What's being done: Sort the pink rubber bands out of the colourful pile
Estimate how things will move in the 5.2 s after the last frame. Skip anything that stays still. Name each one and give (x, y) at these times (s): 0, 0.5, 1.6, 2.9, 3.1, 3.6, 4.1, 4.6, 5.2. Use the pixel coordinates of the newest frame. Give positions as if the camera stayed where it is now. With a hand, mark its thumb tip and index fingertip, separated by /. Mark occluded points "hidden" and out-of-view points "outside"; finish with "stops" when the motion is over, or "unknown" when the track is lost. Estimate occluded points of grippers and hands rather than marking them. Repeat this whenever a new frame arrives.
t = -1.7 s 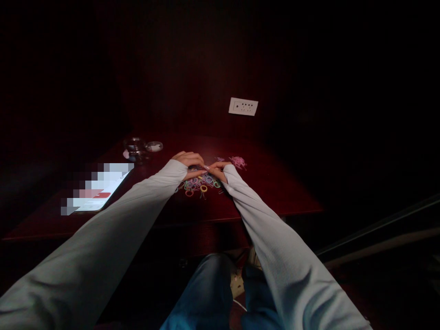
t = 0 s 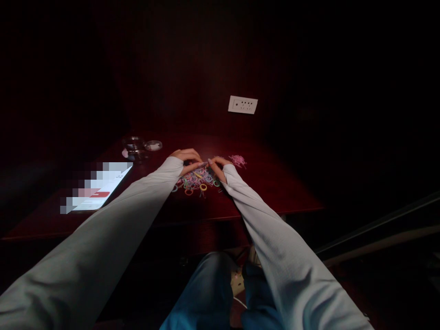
left hand: (201, 164)/(201, 164) (202, 163)/(201, 164) (198, 156)/(194, 169) (188, 146)/(184, 163) (188, 146)/(184, 163) (190, 150)/(185, 164) (191, 150)/(186, 164) (191, 150)/(188, 161) (180, 139)/(187, 147)
right hand: (204, 158)/(207, 169) (206, 157)/(206, 168) (211, 156)/(207, 163) (201, 172)/(199, 169) (206, 165)/(205, 163) (205, 166)/(202, 162) (209, 166)/(210, 163) (217, 157)/(212, 158) (207, 153)/(203, 148)

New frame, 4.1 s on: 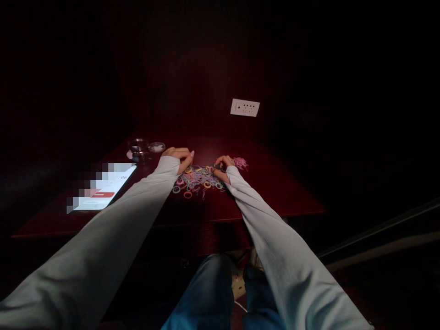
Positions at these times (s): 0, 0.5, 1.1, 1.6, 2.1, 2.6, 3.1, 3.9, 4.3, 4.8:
pile of colourful rubber bands: (198, 181) (198, 181) (198, 181) (198, 181) (190, 181) (194, 181) (191, 181) (187, 178) (194, 172) (195, 172)
left hand: (194, 152)/(188, 166) (194, 152)/(191, 163) (183, 141)/(190, 149) (181, 142)/(190, 137) (180, 140)/(186, 134) (181, 141)/(187, 136) (183, 142)/(189, 139) (175, 133)/(187, 145) (170, 131)/(183, 144) (165, 130)/(181, 144)
right hand: (211, 168)/(212, 165) (219, 159)/(214, 160) (209, 155)/(205, 150) unknown

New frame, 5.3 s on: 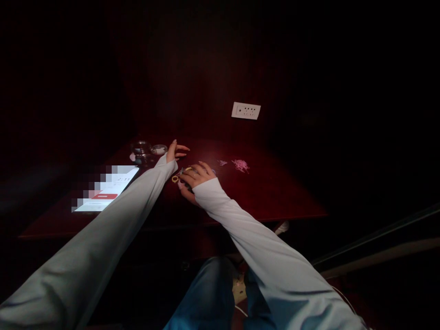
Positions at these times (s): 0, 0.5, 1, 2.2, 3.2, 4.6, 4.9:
left hand: (174, 135)/(188, 150) (189, 145)/(197, 159) (186, 141)/(195, 154) (195, 170)/(201, 172) (194, 167)/(199, 166) stops
right hand: (179, 185)/(178, 178) (192, 196)/(201, 159) (182, 188)/(188, 159) (212, 170)/(207, 168) (206, 176)/(206, 173) unknown

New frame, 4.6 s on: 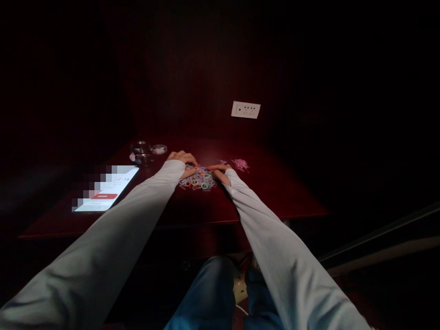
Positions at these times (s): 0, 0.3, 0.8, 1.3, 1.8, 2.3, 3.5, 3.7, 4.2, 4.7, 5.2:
yellow rubber band: hidden (198, 169) (201, 161) (203, 161) (208, 166) (224, 161) hidden hidden hidden hidden hidden
yellow rubber band: hidden hidden (213, 172) (212, 163) (210, 166) (226, 161) hidden hidden hidden hidden hidden
left hand: (196, 168)/(197, 168) (197, 168)/(197, 168) (197, 162)/(198, 160) (201, 161)/(199, 162) (206, 167)/(206, 165) (197, 157)/(198, 158) (200, 166)/(206, 162) (196, 160)/(203, 159) (195, 160)/(200, 160) (201, 163)/(204, 163) (207, 170)/(207, 171)

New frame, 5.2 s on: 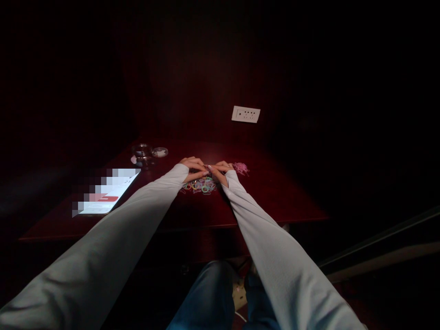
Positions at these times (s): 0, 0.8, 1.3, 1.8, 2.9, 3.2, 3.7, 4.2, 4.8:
small purple rubber band: (208, 169) (207, 170) (221, 164) hidden hidden hidden hidden hidden hidden
left hand: (208, 173)/(207, 175) (204, 171)/(202, 173) (196, 156)/(195, 167) (196, 155)/(195, 168) (194, 155)/(190, 170) (195, 156)/(190, 170) (204, 164)/(204, 173) (209, 171)/(208, 175) (197, 158)/(193, 168)
right hand: (208, 165)/(203, 164) (206, 167)/(207, 170) (224, 159)/(226, 165) (232, 153)/(230, 162) (192, 193)/(192, 190) (193, 187)/(195, 188) (203, 163)/(203, 166) (203, 161)/(202, 166) (208, 164)/(207, 167)

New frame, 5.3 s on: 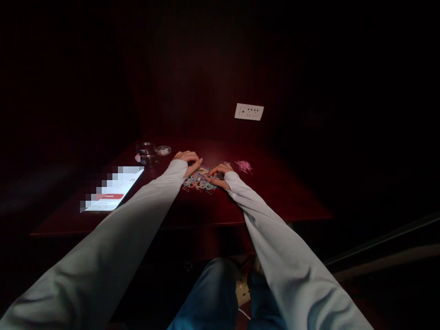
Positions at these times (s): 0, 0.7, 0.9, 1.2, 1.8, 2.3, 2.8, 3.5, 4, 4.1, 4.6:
small purple rubber band: hidden (212, 169) (210, 165) (211, 164) (216, 164) (217, 163) (228, 162) hidden hidden hidden hidden
left hand: (201, 159)/(196, 168) (203, 160)/(198, 169) (206, 164)/(204, 167) (210, 171)/(209, 170) (210, 168)/(209, 171) (209, 168)/(209, 169) (208, 165)/(207, 169) (210, 170)/(207, 172) (208, 172)/(206, 172) stops
right hand: (205, 179)/(208, 177) (210, 166)/(213, 170) (211, 163)/(212, 167) (211, 161)/(210, 164) (215, 158)/(215, 163) (216, 157)/(216, 162) (228, 159)/(229, 163) (225, 155)/(224, 161) (209, 166)/(208, 173) (207, 167)/(207, 172) (215, 163)/(216, 167)

